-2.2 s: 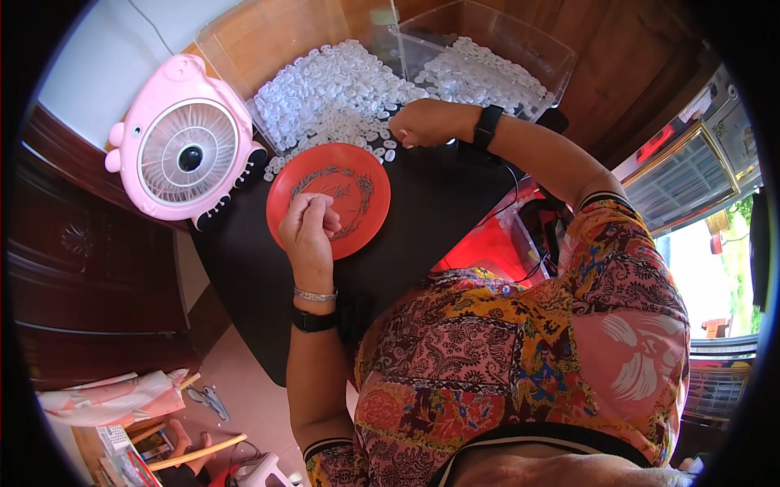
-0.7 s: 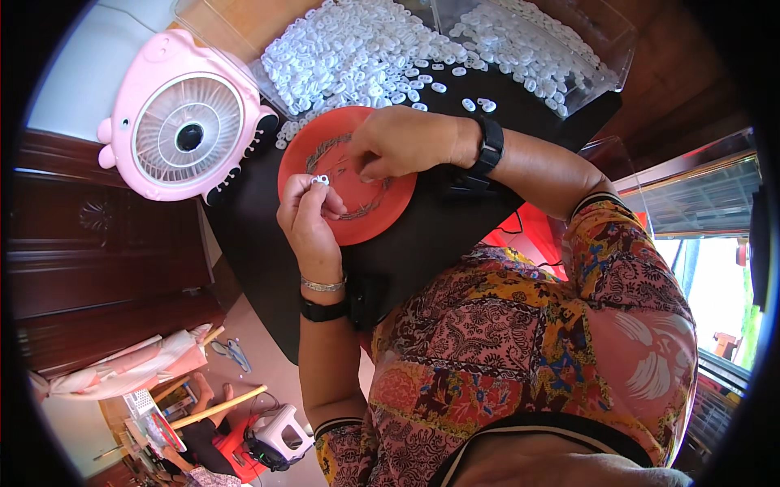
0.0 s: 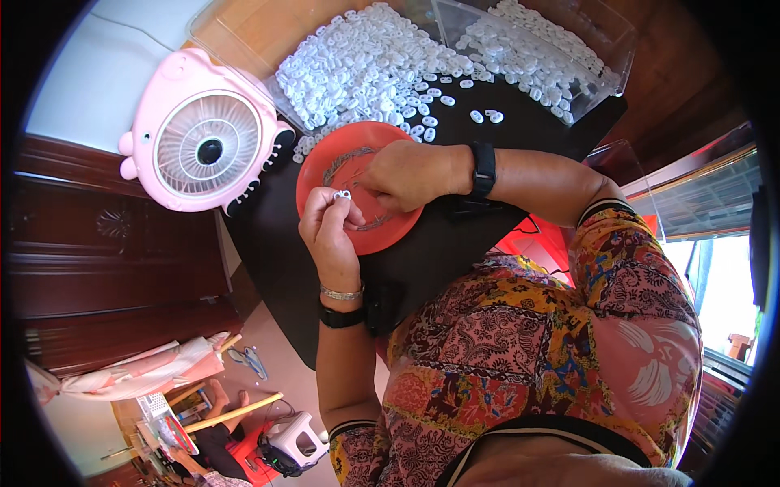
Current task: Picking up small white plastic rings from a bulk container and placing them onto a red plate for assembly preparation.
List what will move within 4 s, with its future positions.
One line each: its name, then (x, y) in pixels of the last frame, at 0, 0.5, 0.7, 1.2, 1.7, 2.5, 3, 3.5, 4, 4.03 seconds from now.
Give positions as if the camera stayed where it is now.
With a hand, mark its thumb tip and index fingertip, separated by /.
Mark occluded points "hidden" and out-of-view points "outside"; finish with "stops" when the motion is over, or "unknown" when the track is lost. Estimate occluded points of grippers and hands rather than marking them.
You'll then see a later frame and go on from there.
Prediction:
white oval plastic piece: (342, 195) (334, 193) (334, 194) (321, 194) (324, 195) (334, 198) (342, 197) (352, 196) stops
left hand: (342, 198)/(347, 205) (334, 197)/(339, 205) (333, 197)/(338, 204) (320, 198)/(327, 203) (323, 197)/(330, 203) (331, 202)/(338, 207) (340, 201)/(346, 205) (350, 197)/(353, 207) stops
right hand: (386, 198)/(385, 187) (372, 167)/(367, 160) (373, 184)/(365, 178) (381, 215)/(377, 214) (379, 215)/(375, 208) (367, 174)/(358, 169) (354, 166)/(355, 170) (350, 181)/(356, 187) stops

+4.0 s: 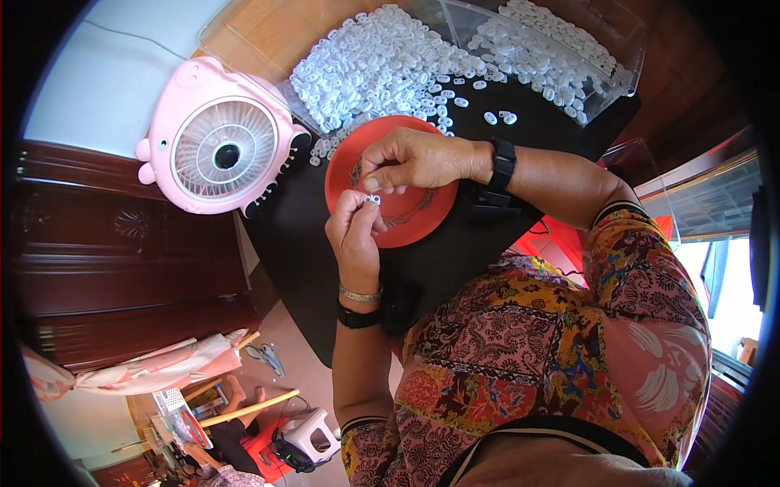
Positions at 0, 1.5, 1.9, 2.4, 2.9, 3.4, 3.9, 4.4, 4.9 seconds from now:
white oval plastic piece: (373, 198) (375, 200) (371, 202) (358, 200) (366, 197) (358, 201) (354, 203) (359, 205) (366, 203)
white oval plastic piece: (461, 102) (461, 102) (461, 102) (461, 102) (418, 129) (372, 162) (363, 194) (366, 198) (368, 186)
left hand: (369, 202)/(374, 212) (372, 201)/(376, 213) (367, 203)/(373, 214) (355, 201)/(362, 211) (362, 198)/(370, 206) (351, 202)/(362, 205) (346, 206)/(359, 207) (351, 210)/(364, 210) (362, 206)/(369, 213)
right hand: (367, 189)/(374, 193) (372, 192)/(378, 189) (370, 194)/(376, 190) (420, 70)/(423, 65) (460, 105)/(461, 101) (372, 158)/(366, 160) (376, 198)/(360, 195) (378, 204)/(363, 200) (369, 179)/(367, 179)

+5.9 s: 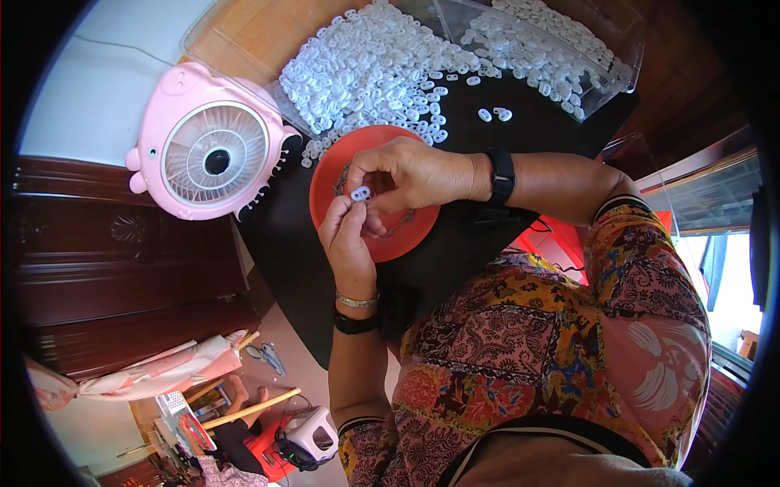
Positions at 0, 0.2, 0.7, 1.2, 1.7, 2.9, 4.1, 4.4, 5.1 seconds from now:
left hand: (356, 201)/(367, 204) (353, 201)/(369, 201) (351, 200)/(369, 205) (354, 203)/(373, 210) (340, 200)/(360, 204) (351, 194)/(369, 200) (347, 194)/(363, 191) (351, 197)/(368, 195) (360, 198)/(373, 203)
right hand: (374, 211)/(362, 196) (375, 214)/(364, 198) (377, 216)/(361, 197) (375, 219)/(371, 204) (388, 72)/(379, 56) (419, 83)/(421, 82) (372, 199)/(368, 189) stops

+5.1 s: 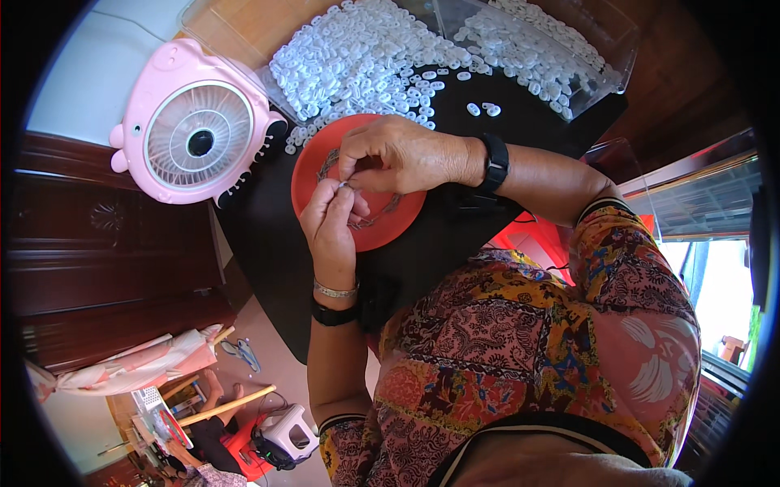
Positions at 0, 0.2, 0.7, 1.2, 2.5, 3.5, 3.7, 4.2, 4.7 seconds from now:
white oval plastic piece: (344, 184) (348, 186) (319, 187) (323, 186) (329, 185) (346, 187) (340, 186) (345, 186) (348, 186)
left hand: (344, 187)/(356, 194) (348, 188)/(359, 196) (317, 189)/(333, 197) (319, 187)/(336, 198) (327, 188)/(343, 194) (342, 190)/(361, 197) stops
right hand: (357, 186)/(352, 177) (359, 187)/(354, 179) (371, 175)/(361, 167) (378, 181)/(376, 169) (356, 163)/(347, 162) (345, 178)/(349, 179) (346, 164)/(351, 171) (346, 175)/(352, 179) (347, 178)/(354, 179)

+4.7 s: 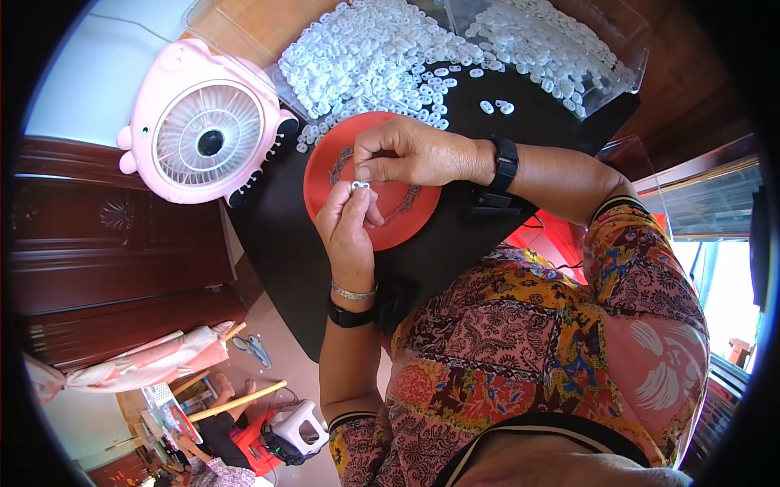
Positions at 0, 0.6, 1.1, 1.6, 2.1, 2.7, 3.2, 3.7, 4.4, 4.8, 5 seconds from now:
white oval plastic piece: (361, 185) (360, 186) (355, 185) (363, 187) (352, 186) (344, 185) (351, 185) (345, 184) stops
small metal pin: (360, 179) (357, 179) (355, 178) (354, 178) (353, 178) (345, 178) (351, 178) (344, 176) (339, 177) (346, 175) (345, 177)
white oval plastic piece: hidden hidden hidden hidden hidden hidden (376, 129) (360, 177) (359, 184) (361, 178) (358, 173)
left hand: (357, 187)/(372, 199) (358, 188)/(371, 199) (353, 187)/(367, 197) (362, 189)/(375, 201) (352, 188)/(364, 202) (342, 188)/(356, 197) (345, 189)/(364, 199) (339, 187)/(361, 188) (336, 188)/(353, 192) (342, 186)/(359, 190) (343, 187)/(358, 192)
right hand: (360, 177)/(367, 178) (359, 182)/(368, 181) (361, 177)/(361, 175) (367, 180)/(378, 176) (360, 164)/(371, 161) (415, 101)/(414, 97) (377, 133)/(370, 129) (365, 177)/(353, 175) (371, 187)/(358, 182) (372, 187)/(355, 178) (366, 174)/(354, 169)

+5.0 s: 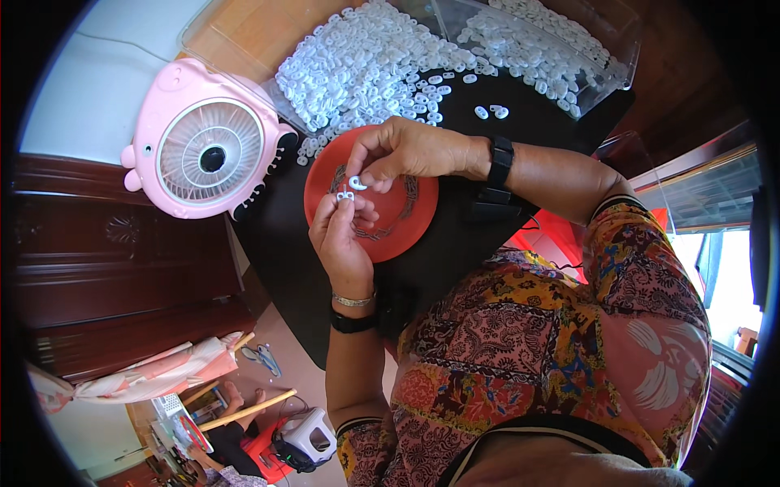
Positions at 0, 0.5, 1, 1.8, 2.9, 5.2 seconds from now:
right hand: (365, 185)/(354, 180) (360, 177)/(351, 175) (363, 191)/(353, 185) (369, 207)/(351, 189) (371, 216)/(350, 199) (427, 80)/(429, 80)

